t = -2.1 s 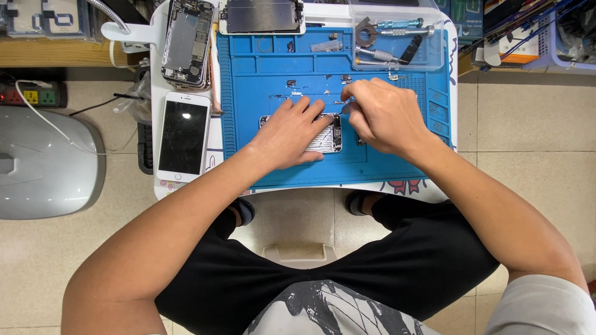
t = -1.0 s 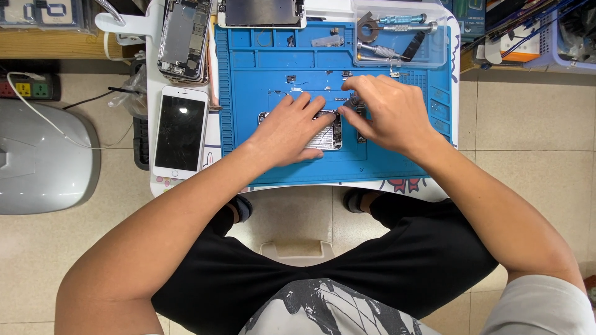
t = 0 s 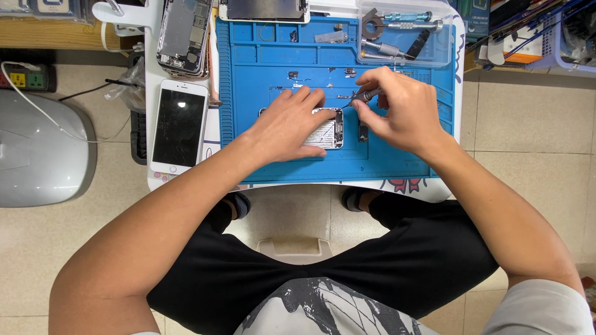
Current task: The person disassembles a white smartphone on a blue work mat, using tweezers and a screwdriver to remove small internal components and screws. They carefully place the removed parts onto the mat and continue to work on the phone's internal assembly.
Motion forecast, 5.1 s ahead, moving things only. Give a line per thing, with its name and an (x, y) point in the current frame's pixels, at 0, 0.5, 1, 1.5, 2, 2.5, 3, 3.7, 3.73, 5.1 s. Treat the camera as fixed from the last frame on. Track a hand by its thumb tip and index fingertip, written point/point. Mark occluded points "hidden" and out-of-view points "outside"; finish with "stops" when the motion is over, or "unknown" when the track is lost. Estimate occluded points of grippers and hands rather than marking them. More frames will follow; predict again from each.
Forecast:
silver precision screwdriver: (365, 95) (372, 97) (380, 93) (410, 35) (400, 42) (410, 47) stops
curved metal tweezers: hidden hidden hidden (419, 123) (419, 123) (419, 123) (426, 124) (468, 130) (467, 130) (416, 176)
left hand: (324, 154)/(329, 117) (334, 116)/(335, 111) (336, 110)/(336, 108) (339, 103)/(342, 104) (344, 118)/(334, 117) (344, 117)/(341, 114) (348, 130)/(348, 132) (352, 132)/(352, 131) (353, 133)/(352, 132) (367, 143)/(359, 142)
right hand: (360, 101)/(361, 83) (359, 102)/(364, 86) (364, 92)/(374, 81) (419, 35)/(418, 39) (421, 46)/(409, 46) (419, 80)/(422, 74) (422, 102)/(418, 99) (422, 118)/(402, 107) (417, 120)/(404, 110) (388, 157)/(376, 159)

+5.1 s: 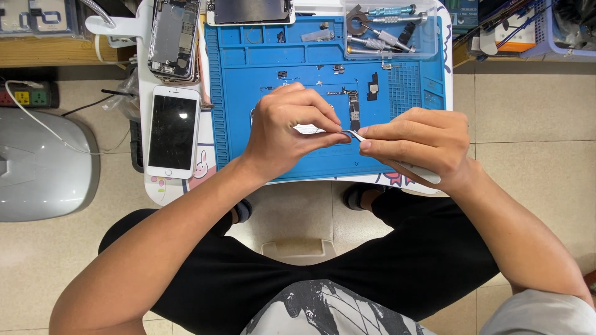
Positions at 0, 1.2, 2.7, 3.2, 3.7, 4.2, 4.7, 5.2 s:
curved metal tweezers: (393, 158) (395, 139) (394, 133) (397, 134) (397, 132) (397, 129) stops
left hand: (350, 133)/(342, 132) (340, 117)/(349, 118) (340, 120)/(344, 120) (340, 122)/(344, 122) (339, 121)/(344, 120) (340, 119)/(346, 117) stops
right hand: (372, 145)/(359, 148) (370, 128)/(360, 131) (364, 123)/(360, 127) (363, 124)/(360, 130) (364, 121)/(359, 128) (364, 119)/(360, 127) stops

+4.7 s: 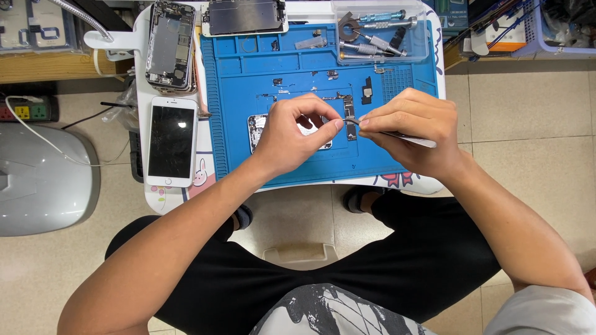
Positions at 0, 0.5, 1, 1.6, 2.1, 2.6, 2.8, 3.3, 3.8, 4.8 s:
curved metal tweezers: (391, 133) (393, 130) (394, 130) (427, 89) (409, 106) (407, 109) (408, 109) (407, 109) (419, 91) (343, 125)
left hand: (337, 124)/(341, 123) (340, 124)/(345, 122) (341, 123)/(347, 119) (327, 132)/(333, 118) (304, 156)/(310, 127) (300, 155)/(308, 130) (300, 155)/(306, 132) (300, 155)/(304, 133) (303, 145)/(300, 129) (293, 112)/(300, 116)
right hand: (360, 123)/(356, 131) (360, 123)/(359, 129) (362, 124)/(359, 130) (400, 90)/(399, 88) (392, 110)/(387, 106) (393, 114)/(389, 112) (393, 115)/(389, 112) (392, 114)/(389, 110) (398, 95)/(396, 94) (330, 132)/(332, 127)

